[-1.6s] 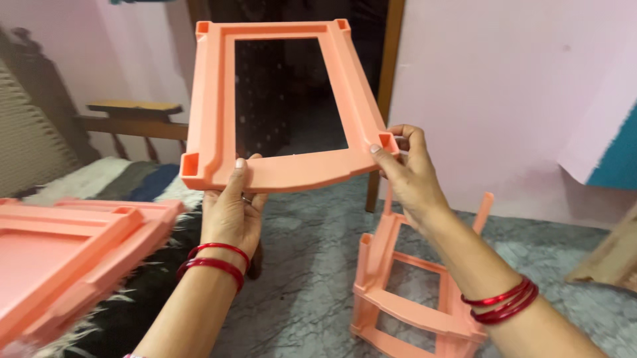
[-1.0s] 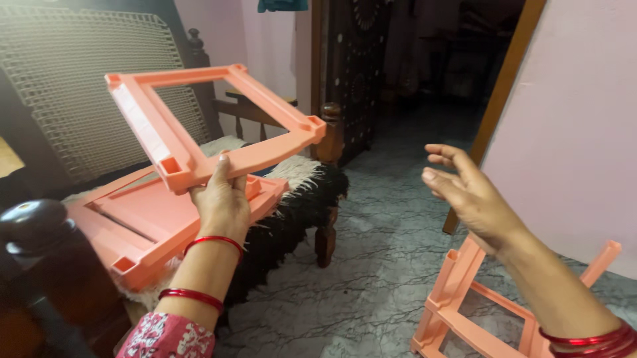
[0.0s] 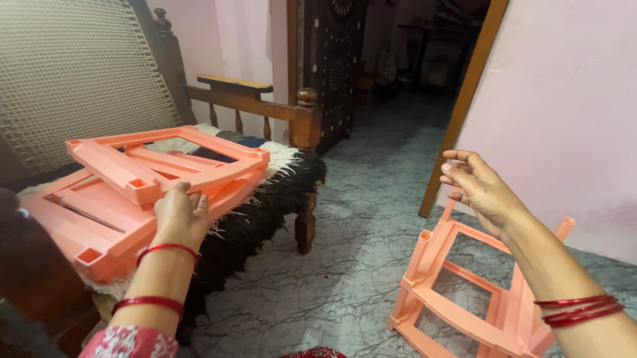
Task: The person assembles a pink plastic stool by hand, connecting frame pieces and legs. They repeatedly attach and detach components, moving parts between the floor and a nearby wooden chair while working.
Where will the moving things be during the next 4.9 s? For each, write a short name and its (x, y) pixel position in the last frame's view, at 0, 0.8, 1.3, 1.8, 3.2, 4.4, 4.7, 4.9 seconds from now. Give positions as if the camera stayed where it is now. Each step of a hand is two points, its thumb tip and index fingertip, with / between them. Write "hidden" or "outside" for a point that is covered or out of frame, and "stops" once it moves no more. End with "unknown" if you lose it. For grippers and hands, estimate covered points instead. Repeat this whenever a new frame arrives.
pink plastic rectangular frame panel: (169, 161) (355, 168) stops
partly assembled pink plastic stool: (468, 293) (468, 293) (487, 299) (517, 318) (519, 308) (516, 315) (527, 315) (529, 317)
pink plastic stool leg: (417, 257) (417, 257) (428, 256) (496, 321) (492, 330) (551, 247) (601, 252) outside
left hand: (184, 183)/(183, 183) (400, 260)/(377, 238) (436, 276)/(423, 247) (492, 341)/(482, 326) outside/(477, 327) (483, 351)/(482, 330) (500, 357)/(491, 338) (495, 349)/(491, 334)
right hand: (447, 167)/(444, 157) (505, 221)/(499, 213) (493, 250)/(485, 235) (487, 273)/(483, 270) (498, 312)/(496, 315) (570, 239)/(557, 236) (603, 238)/(608, 228) outside/(635, 245)

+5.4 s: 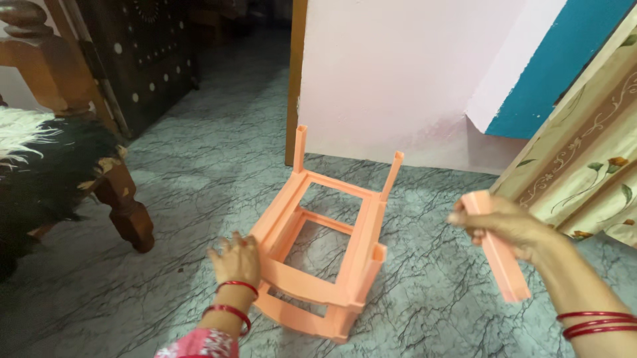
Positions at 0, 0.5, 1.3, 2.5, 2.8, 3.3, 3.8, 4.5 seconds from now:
partly assembled pink plastic stool: (318, 249) (311, 241) (315, 242) (256, 299) stops
pink plastic stool leg: (496, 247) (404, 274) (409, 269) (328, 190) (263, 174) outside hidden hidden
pink plastic stool leg: (370, 272) (368, 273) (378, 268) (298, 189) (239, 168) outside hidden hidden
left hand: (250, 253)/(248, 239) (365, 312)/(344, 262) (373, 307)/(348, 260) (322, 193)/(305, 158) (262, 182)/(235, 142) outside unknown
right hand: (450, 222)/(452, 216) (366, 271)/(355, 256) (374, 265)/(375, 257) (296, 123)/(299, 152) (189, 78)/(214, 108) outside/(66, 141) outside/(33, 147) unknown

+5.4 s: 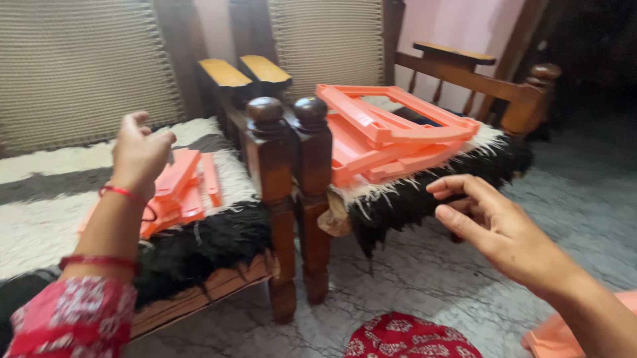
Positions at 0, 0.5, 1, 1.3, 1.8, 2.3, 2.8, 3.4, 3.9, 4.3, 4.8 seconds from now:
partly assembled pink plastic stool: (582, 333) (582, 333) (582, 333) (582, 333) outside outside outside outside outside stops
left hand: (171, 137)/(144, 116) (369, 156)/(358, 99) outside outside outside outside outside outside outside outside outside
right hand: (440, 212)/(432, 193) (543, 190)/(536, 173) outside outside outside outside outside outside outside outside outside

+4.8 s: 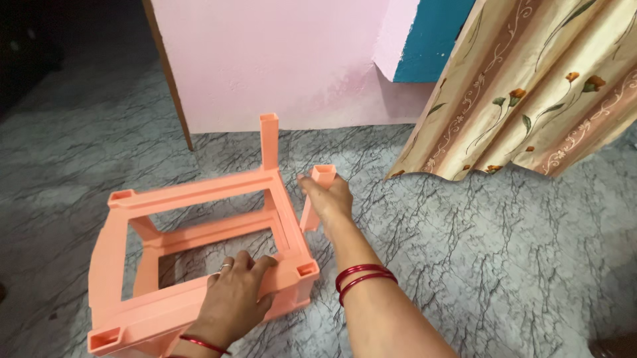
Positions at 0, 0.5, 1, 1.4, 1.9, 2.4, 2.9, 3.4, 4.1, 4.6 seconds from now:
partly assembled pink plastic stool: (199, 261) (196, 260) (195, 244) (195, 240) (198, 240) (198, 240) (196, 249) outside stops
pink plastic stool leg: (317, 197) (304, 181) (285, 165) (275, 158) (279, 154) (262, 141) (277, 149) (134, 184) hidden hidden
pink plastic stool leg: (270, 142) (270, 142) (266, 137) (267, 132) (269, 132) (252, 115) (253, 123) outside hidden hidden
left hand: (268, 299)/(273, 261) (260, 246)/(255, 202) (262, 229)/(259, 176) (245, 226)/(261, 182) (242, 227)/(260, 179) (242, 232)/(259, 179) (252, 226)/(249, 188) (22, 151)/(107, 143) unknown
right hand: (298, 178)/(308, 177) (283, 163)/(300, 155) (263, 160)/(277, 153) (261, 151)/(278, 150) (262, 151)/(278, 149) (251, 135)/(268, 123) (261, 101)/(265, 112) outside/(54, 132) unknown

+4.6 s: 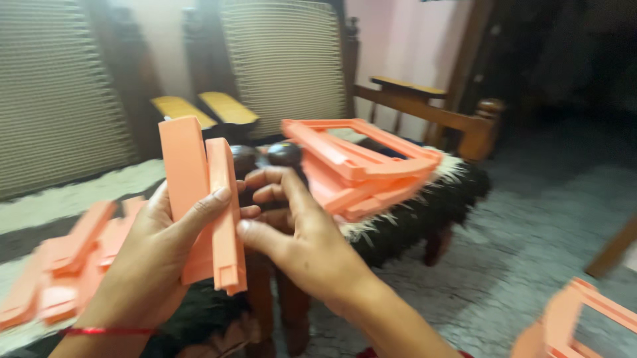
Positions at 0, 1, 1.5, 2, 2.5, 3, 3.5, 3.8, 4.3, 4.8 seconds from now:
partly assembled pink plastic stool: (582, 326) (582, 326) (582, 326) (582, 326) (582, 326) (582, 326) outside outside outside outside
pink plastic stool leg: (226, 216) (157, 239) (154, 239) hidden hidden hidden hidden hidden hidden hidden
pink plastic stool leg: (189, 197) (133, 223) (135, 219) hidden hidden hidden hidden hidden hidden hidden
left hand: (219, 193)/(229, 172) (140, 241)/(137, 217) (148, 243)/(149, 236) (176, 216)/(178, 211) (514, 266)/(525, 249) outside/(569, 317) outside outside outside outside
right hand: (235, 226)/(244, 184) (167, 289)/(160, 239) (181, 306)/(174, 241) (275, 272)/(269, 235) (488, 270)/(482, 231) outside outside outside outside outside

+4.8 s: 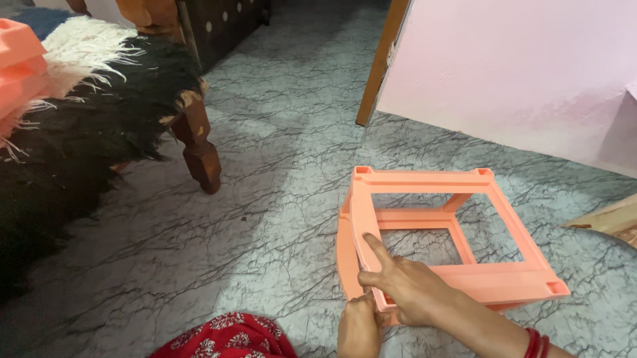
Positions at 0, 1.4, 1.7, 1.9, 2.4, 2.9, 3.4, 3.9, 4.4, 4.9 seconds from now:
partly assembled pink plastic stool: (443, 241) (499, 277) (510, 296) (519, 305) (550, 312) (441, 268) (393, 239) (374, 242) stops
left hand: (380, 314)/(379, 302) (440, 249)/(434, 220) (435, 270)/(430, 254) (444, 276)/(435, 269) (471, 277)/(458, 263) (366, 221)/(359, 216) (480, 288)/(441, 229) (479, 307)/(461, 273) (475, 305)/(460, 278) (455, 321)/(442, 287)
right hand: (407, 302)/(372, 285) (433, 218)/(453, 204) (437, 232)/(435, 206) (444, 243)/(439, 217) (462, 235)/(470, 202) (503, 245)/(500, 221) (481, 229)/(491, 212) (451, 234)/(466, 210) (455, 238)/(457, 213) (451, 231)/(452, 207)

